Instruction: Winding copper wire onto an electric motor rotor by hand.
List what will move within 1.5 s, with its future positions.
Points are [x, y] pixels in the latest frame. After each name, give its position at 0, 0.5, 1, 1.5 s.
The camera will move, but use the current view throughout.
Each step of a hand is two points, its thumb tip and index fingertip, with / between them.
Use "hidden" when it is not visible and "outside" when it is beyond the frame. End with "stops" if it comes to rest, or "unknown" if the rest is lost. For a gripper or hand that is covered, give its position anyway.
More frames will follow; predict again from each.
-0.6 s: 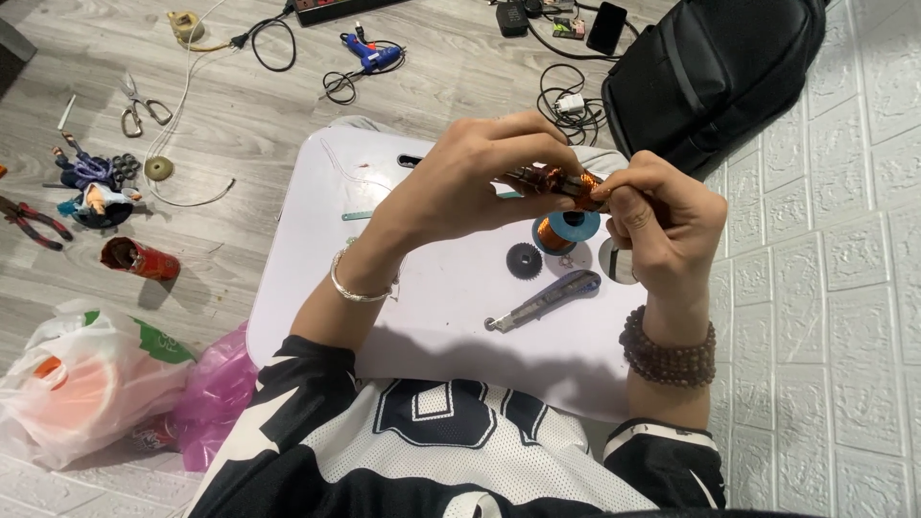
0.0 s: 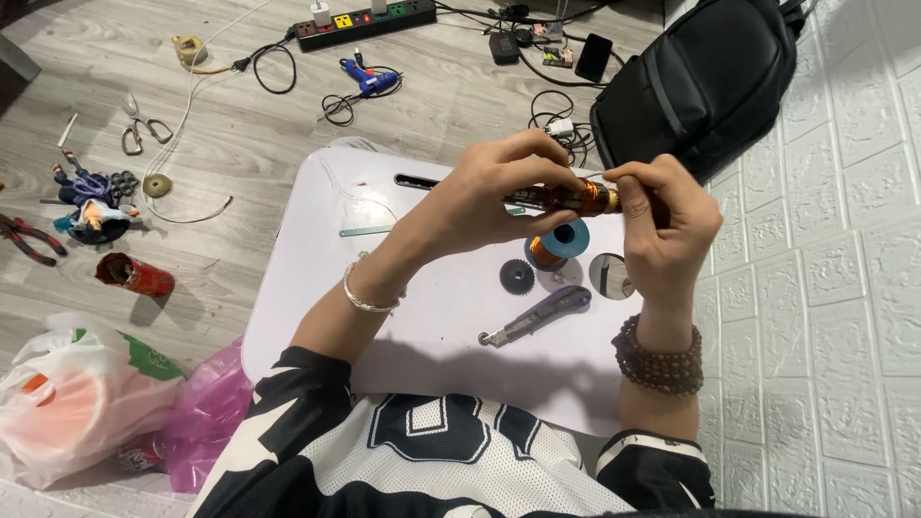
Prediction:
motor rotor with copper windings: [573, 199] [587, 214] [557, 146] [551, 230]
thin copper wire strand: [599, 176] [609, 185] [570, 188] [581, 214]
left hand: [570, 212]/[580, 186] [568, 225]/[575, 193] [549, 169]/[544, 130] [534, 247]/[555, 198]
right hand: [630, 169]/[610, 177] [625, 175]/[614, 189] [577, 214]/[564, 198] [589, 216]/[589, 210]

